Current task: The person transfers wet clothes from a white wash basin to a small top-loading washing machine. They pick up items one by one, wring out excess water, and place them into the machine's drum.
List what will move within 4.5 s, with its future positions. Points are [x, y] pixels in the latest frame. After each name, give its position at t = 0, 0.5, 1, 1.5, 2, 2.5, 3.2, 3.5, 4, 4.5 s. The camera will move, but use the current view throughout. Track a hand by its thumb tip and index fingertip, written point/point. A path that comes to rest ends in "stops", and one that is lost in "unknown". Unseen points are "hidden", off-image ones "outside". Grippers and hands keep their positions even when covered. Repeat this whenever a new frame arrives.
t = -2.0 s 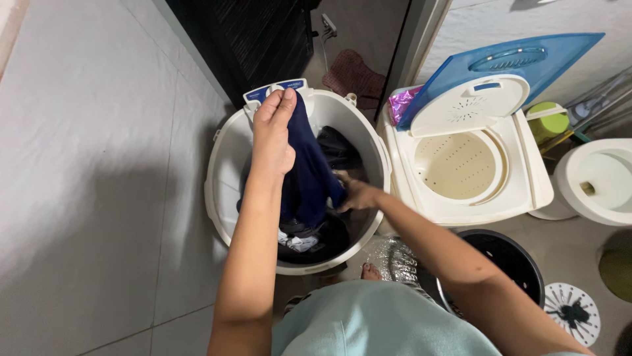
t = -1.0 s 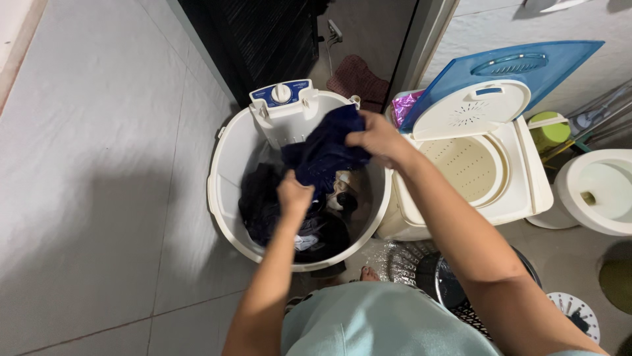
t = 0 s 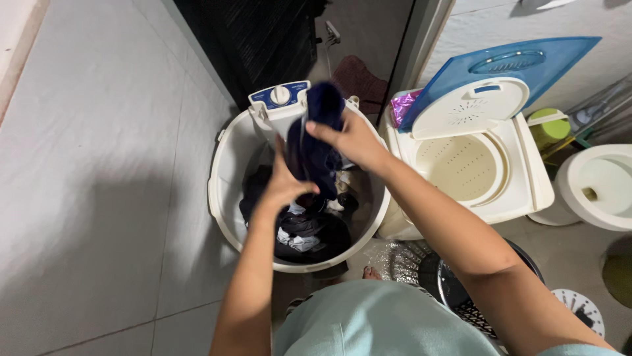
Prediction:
navy blue shorts: [318, 143] [347, 145] [320, 164] [295, 162] [315, 166] [330, 166] [303, 178] [306, 193] [312, 198] [427, 163]
left hand: [324, 188]/[275, 131] [294, 161]/[283, 151] [307, 141]/[301, 134] [245, 148]/[256, 143] [273, 155]/[290, 147] [308, 142]/[307, 127] [289, 156]/[296, 165] [305, 163]/[306, 172] [307, 170]/[308, 178] [385, 147]/[392, 139]
right hand: [309, 126]/[311, 122] [384, 121]/[384, 103] [321, 219]/[339, 165] [342, 152]/[337, 149] [340, 178]/[335, 173] [370, 151]/[334, 156] [300, 153]/[301, 153] [303, 178]/[299, 172] [313, 183]/[315, 179] [479, 135]/[470, 135]

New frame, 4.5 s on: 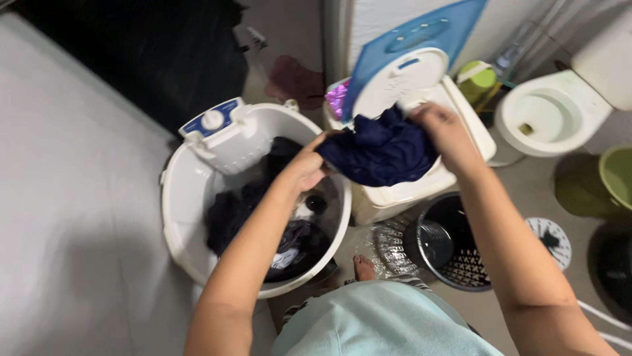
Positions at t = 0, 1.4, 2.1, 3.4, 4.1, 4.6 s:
navy blue shorts: [380, 150] [445, 118] [482, 80] [453, 97] [424, 130] [398, 158]
left hand: [338, 144]/[343, 134] [478, 79]/[483, 60] [402, 105]/[407, 96] [446, 51]/[446, 28] [418, 112]/[407, 95] [378, 143]/[375, 138]
right hand: [419, 113]/[412, 115] [513, 95]/[533, 66] unknown

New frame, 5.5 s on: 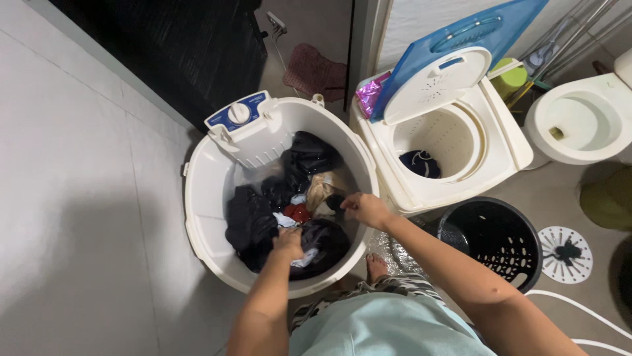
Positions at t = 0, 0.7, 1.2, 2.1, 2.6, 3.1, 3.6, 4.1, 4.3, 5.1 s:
dark gray shorts with white pockets: [316, 247] [316, 247] [306, 235] [307, 183] [305, 172] [306, 158] [300, 158] [285, 159] [272, 166] [288, 140]
left hand: [302, 254]/[300, 228] [291, 172]/[293, 166] [271, 226]/[280, 201] [278, 164]/[278, 149] [281, 149]/[283, 140] [263, 169]/[242, 150] [286, 144]/[275, 149] [225, 126]/[232, 137] [195, 142]/[202, 154] [247, 102]/[235, 90]
right hand: [348, 215]/[344, 207] [321, 242]/[315, 210] [301, 222]/[300, 213] [323, 151]/[322, 139] [312, 190]/[330, 167] [323, 132]/[324, 122] [320, 140]/[307, 127] [318, 172]/[323, 157] [334, 142]/[334, 131] [264, 132]/[255, 77]

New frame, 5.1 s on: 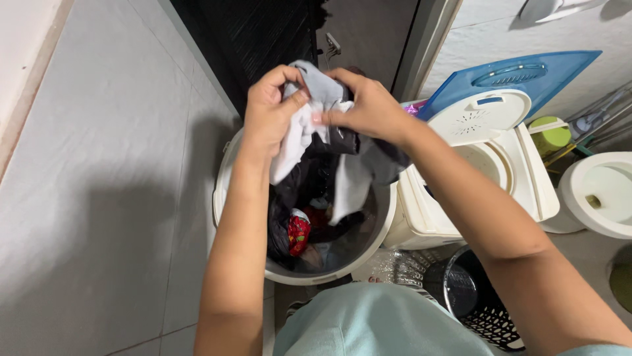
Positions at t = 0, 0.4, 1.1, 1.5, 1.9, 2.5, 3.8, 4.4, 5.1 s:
dark gray shorts with white pockets: [331, 138] [340, 104] [339, 125] [322, 171] [328, 176] [346, 131] [334, 120] [337, 169] [323, 166]
left hand: [311, 93]/[304, 81] [325, 177]/[296, 143] [281, 146]/[263, 130] [312, 151]/[284, 121] [288, 179]/[286, 147] [285, 207]/[286, 184] [294, 147]/[290, 135] [314, 154]/[317, 149] [291, 181]/[305, 172]
right hand: [320, 119]/[323, 73] [341, 37]/[349, 21] [414, 90]/[415, 75] [353, 197]/[371, 143] [319, 180]/[329, 154] [344, 121]/[357, 98] [378, 102]/[354, 97] [379, 166]/[349, 173] [363, 143]/[345, 146]

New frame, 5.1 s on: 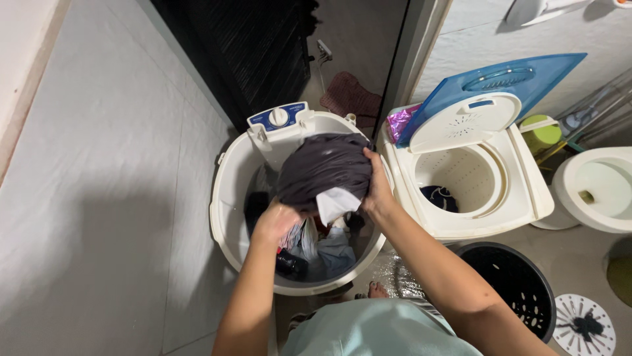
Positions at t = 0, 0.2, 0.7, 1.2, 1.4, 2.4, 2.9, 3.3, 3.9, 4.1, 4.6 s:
dark gray shorts with white pockets: [326, 174] [323, 179] [330, 177] [319, 164] [321, 170] [319, 204] [318, 198] [344, 172] [449, 183] [436, 170] [476, 179]
left hand: [295, 192]/[308, 181] [266, 198]/[293, 180] [290, 165]/[290, 159] [303, 144]/[320, 147] [311, 142]/[327, 147] [322, 160]/[338, 164] [312, 165]/[323, 170] [296, 149]/[315, 161] [435, 167]/[419, 158] [454, 174]/[438, 171] [446, 174]/[428, 152]
right hand: [366, 149]/[347, 153] [354, 151]/[347, 151] [376, 156]/[346, 162] [339, 139]/[335, 136] [331, 157]/[329, 153] [327, 213]/[315, 198] [335, 203]/[328, 190] [393, 166]/[383, 156] [511, 180]/[523, 166] [466, 207]/[481, 154] [510, 187]/[522, 157]

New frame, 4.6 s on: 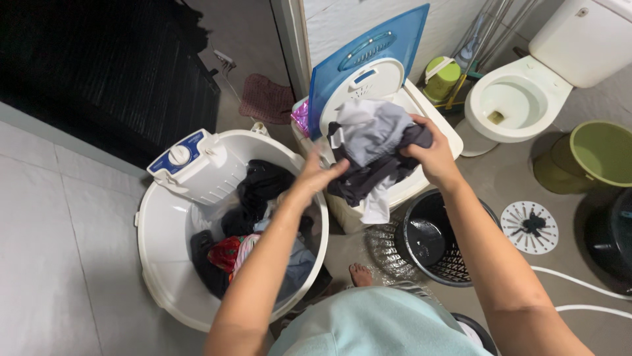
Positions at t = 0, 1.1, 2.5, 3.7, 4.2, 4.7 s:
dark gray shorts with white pockets: [375, 153] [415, 127] [386, 161] [394, 129] [399, 83] [394, 120]
left hand: [346, 159]/[327, 143] [413, 183]/[360, 151] [371, 133]/[367, 114] [345, 108]/[338, 95] [323, 27]/[312, 34] [391, 43]/[396, 52]
right hand: [404, 152]/[406, 119] [461, 63]/[454, 56] [414, 169]/[415, 172] [502, 80]/[499, 64] outside [425, 103]/[428, 50]

